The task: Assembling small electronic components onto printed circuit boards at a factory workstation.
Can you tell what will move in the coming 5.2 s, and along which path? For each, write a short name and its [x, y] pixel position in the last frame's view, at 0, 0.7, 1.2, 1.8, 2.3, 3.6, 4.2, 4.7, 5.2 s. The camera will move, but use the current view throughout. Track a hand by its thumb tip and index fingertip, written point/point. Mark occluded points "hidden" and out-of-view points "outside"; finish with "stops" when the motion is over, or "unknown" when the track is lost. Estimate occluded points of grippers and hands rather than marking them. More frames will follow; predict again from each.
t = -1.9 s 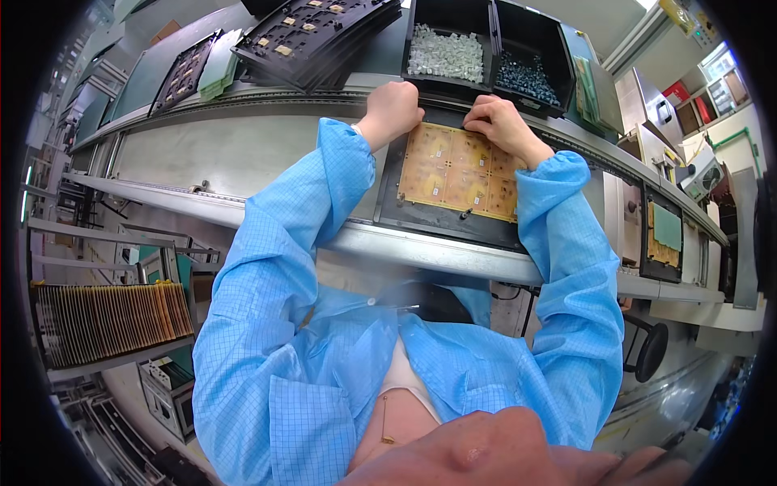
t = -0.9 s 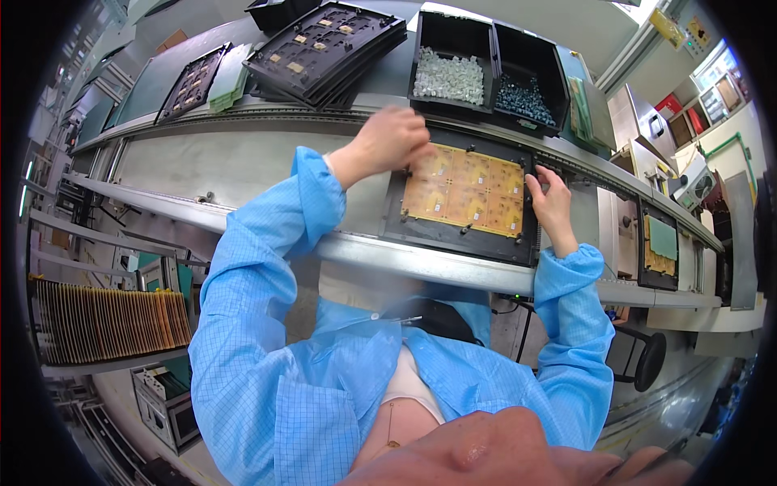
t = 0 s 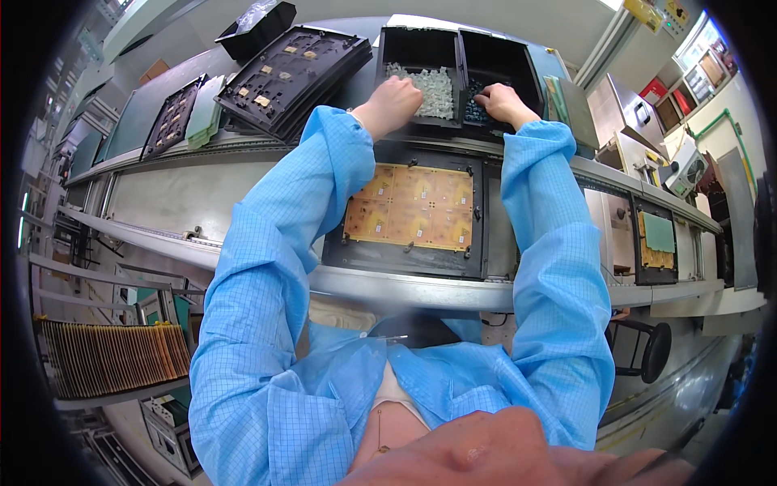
small white connector: hidden [441, 108] [466, 183] [437, 184] [470, 175] [478, 175] stops
small dark capacitor: hidden [507, 116] [478, 184] [450, 201] [500, 177] [497, 177] [486, 176] stops
small white connector: hidden hidden hidden hidden hidden hidden hidden [403, 112] [395, 133]
left hand: [406, 103]/[404, 105] [426, 112]/[435, 107] [449, 192]/[453, 186] [428, 185]/[433, 176] [457, 172]/[461, 166] [409, 102]/[407, 96] [420, 94]/[425, 80] [412, 107]/[416, 106] [413, 129]/[414, 127]
right hand: [476, 98]/[481, 98] [508, 106]/[501, 108] [476, 183]/[468, 178] [452, 195]/[446, 192] [503, 173]/[491, 168] [502, 176]/[498, 167] stops

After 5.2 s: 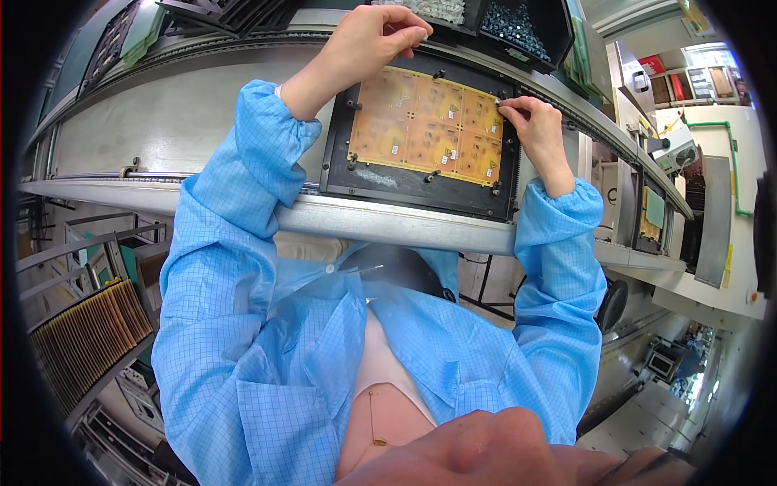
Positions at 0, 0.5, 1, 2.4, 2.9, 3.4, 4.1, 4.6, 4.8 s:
small white connector: [426, 34] [443, 74] [467, 118] [500, 112] [502, 149] stops
small dark capacitor: hidden hidden hidden [540, 166] [530, 159] [513, 155] [504, 151] stops
small white connector: hidden hidden hidden hidden hidden [458, 101] [464, 100] [463, 102] [465, 117]
left hand: [428, 35]/[425, 33] [433, 75]/[431, 74] [437, 105]/[443, 109] [457, 92]/[455, 86] [482, 109]/[480, 102] [451, 104]/[449, 96] [463, 104]/[459, 94] [458, 104]/[454, 95] [457, 114]/[458, 106]
right hand: [504, 107]/[506, 100] [527, 61]/[529, 57] [507, 20]/[505, 16] [510, 143]/[504, 130] [510, 149]/[509, 130] [512, 149]/[510, 132] [518, 145]/[518, 132] [515, 144]/[525, 144] [506, 153]/[512, 146]

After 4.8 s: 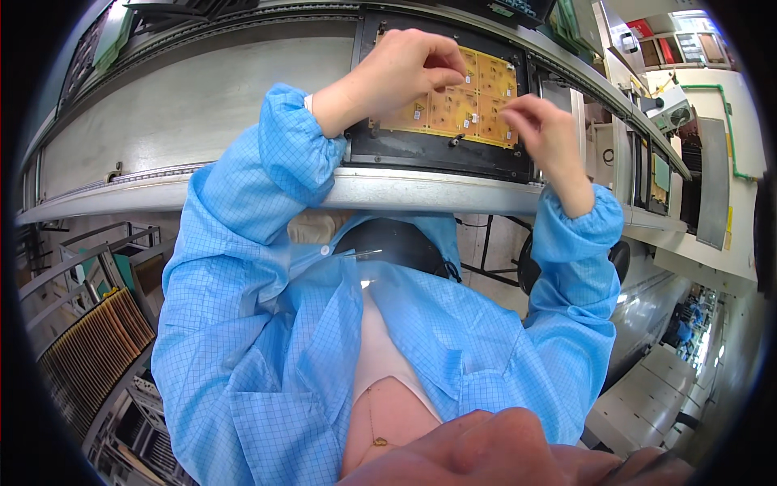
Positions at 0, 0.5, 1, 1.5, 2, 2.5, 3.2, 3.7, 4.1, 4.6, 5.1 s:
small dark capacitor: [510, 108] [497, 105] [482, 102] stops
small white connector: [466, 78] [474, 84] [493, 61] [445, 49] hidden hidden hidden hidden [462, 59] [472, 67] [483, 77]
left hand: [458, 75]/[458, 67] [456, 89]/[461, 84] [462, 57]/[459, 56] [414, 47]/[412, 42] [416, 50]/[415, 46] [413, 47]/[413, 44] [433, 49]/[434, 46] [437, 54]/[436, 49] [438, 54]/[432, 46] [438, 60]/[432, 53] [463, 79]/[465, 66]
right hand: [509, 114]/[514, 107] [507, 103]/[499, 92] [497, 74]/[487, 62] [448, 62]/[436, 51] [452, 63]/[441, 52] [457, 63]/[446, 53] [466, 63]/[456, 53] [467, 65]/[458, 55] [464, 64]/[455, 54] [467, 65]/[460, 54] [475, 73]/[467, 65]

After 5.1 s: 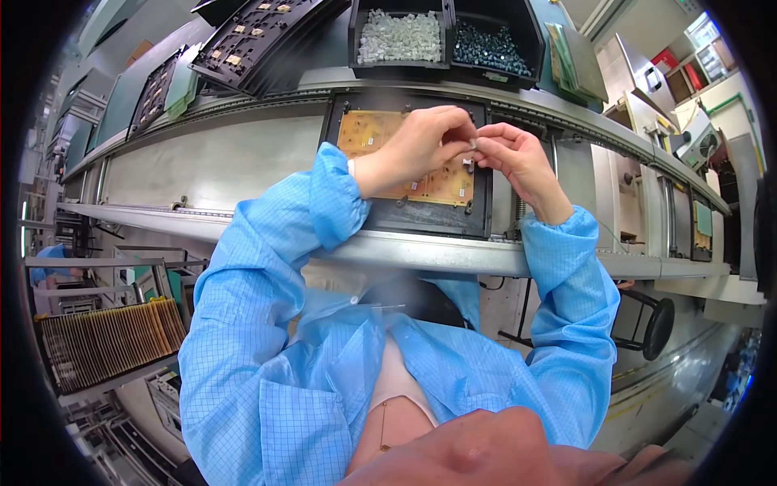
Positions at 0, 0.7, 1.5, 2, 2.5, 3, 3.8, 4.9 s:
small white connector: [474, 143] [415, 123] [433, 116] [442, 119] [450, 122] stops
small dark capacitor: hidden hidden [492, 51] [469, 91] [470, 113] [453, 126] [445, 121] [458, 130]
small white connector: hidden hidden hidden hidden hidden hidden [379, 61] [425, 126]
left hand: [471, 147]/[472, 134] [419, 130]/[423, 128] [429, 114]/[430, 112] [436, 122]/[434, 122] [409, 48]/[406, 48] [416, 54]/[415, 55] [414, 62]/[413, 57] [431, 135]/[436, 133]
right hand: [483, 140]/[477, 133] [499, 59]/[498, 55] [497, 43]/[496, 46] [483, 88]/[475, 87] [489, 116]/[478, 111] [476, 129]/[471, 123] [472, 126]/[475, 122] [476, 40]/[478, 35]

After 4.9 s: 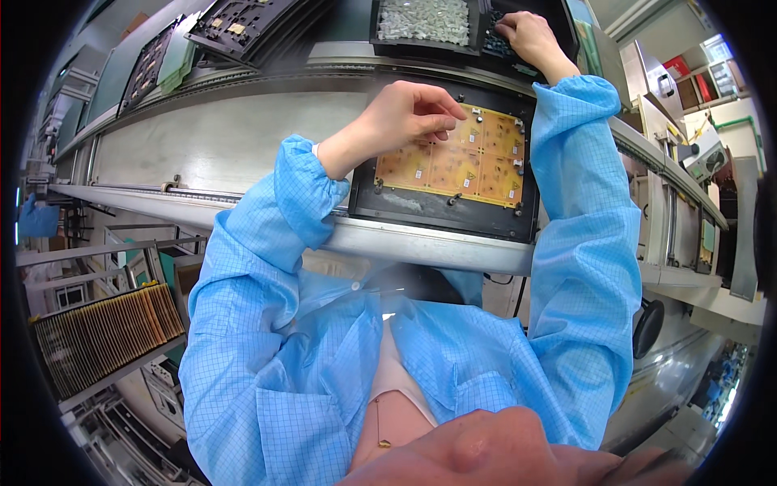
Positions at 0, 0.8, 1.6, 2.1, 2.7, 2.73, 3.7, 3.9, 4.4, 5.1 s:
small white connector: [460, 119] [493, 161] [494, 160] [485, 158] stops
small dark capacitor: hidden [541, 140] [537, 148] [531, 142] [501, 159] [499, 158] [470, 161] [469, 161] [485, 164] [485, 164]
small white connector: hidden hidden hidden hidden hidden hidden [387, 114] [385, 114] [382, 118] [441, 101]
left hand: [454, 123]/[459, 121] [467, 143]/[463, 137] [463, 145]/[461, 139] [415, 27]/[411, 24] [423, 27]/[416, 26] [426, 26]/[420, 25] [437, 102]/[440, 95] [436, 103]/[439, 96] [441, 111]/[439, 118] [445, 99]/[451, 93]
right hand: [500, 25]/[502, 20] [518, 118]/[513, 112] [513, 127]/[508, 121] [522, 133]/[513, 124] [515, 154]/[506, 140] [514, 155]/[506, 140] [515, 162]/[510, 155] [515, 163]/[511, 156] [530, 93]/[528, 85] [514, 27]/[509, 21]

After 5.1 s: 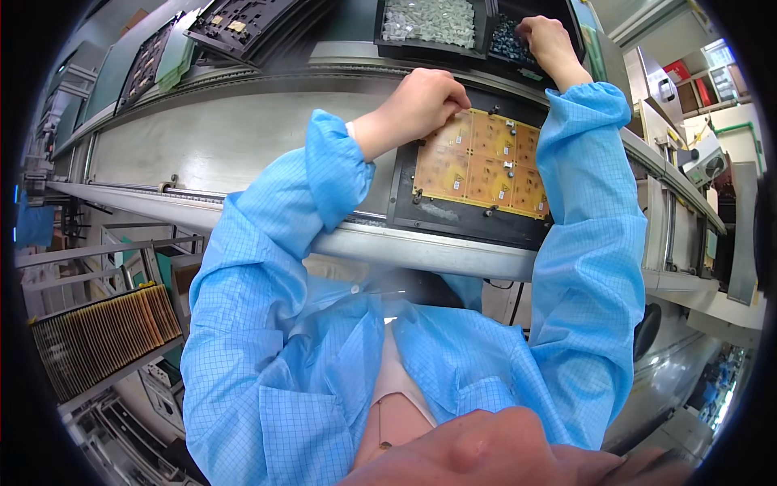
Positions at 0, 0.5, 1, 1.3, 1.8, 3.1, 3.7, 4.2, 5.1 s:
small dark capacitor: hidden hidden [523, 51] [515, 98] [511, 120] [498, 121] [498, 127] hidden hidden
small white connector: hidden hidden hidden hidden hidden [475, 107] [471, 114] [490, 141] hidden
left hand: [457, 104]/[463, 98] [460, 108]/[464, 100] [433, 36]/[431, 35] [422, 34]/[421, 32] [429, 26]/[426, 25] [462, 106]/[473, 102] [465, 116]/[471, 109] [483, 144]/[492, 134] [478, 148]/[487, 143]
right hand: [525, 33]/[520, 27] [520, 36]/[515, 34] [529, 50]/[523, 42] [528, 95]/[510, 86] [522, 121]/[511, 113] [511, 121]/[512, 115] [538, 53]/[543, 51] [519, 48]/[518, 48] [532, 60]/[526, 54]

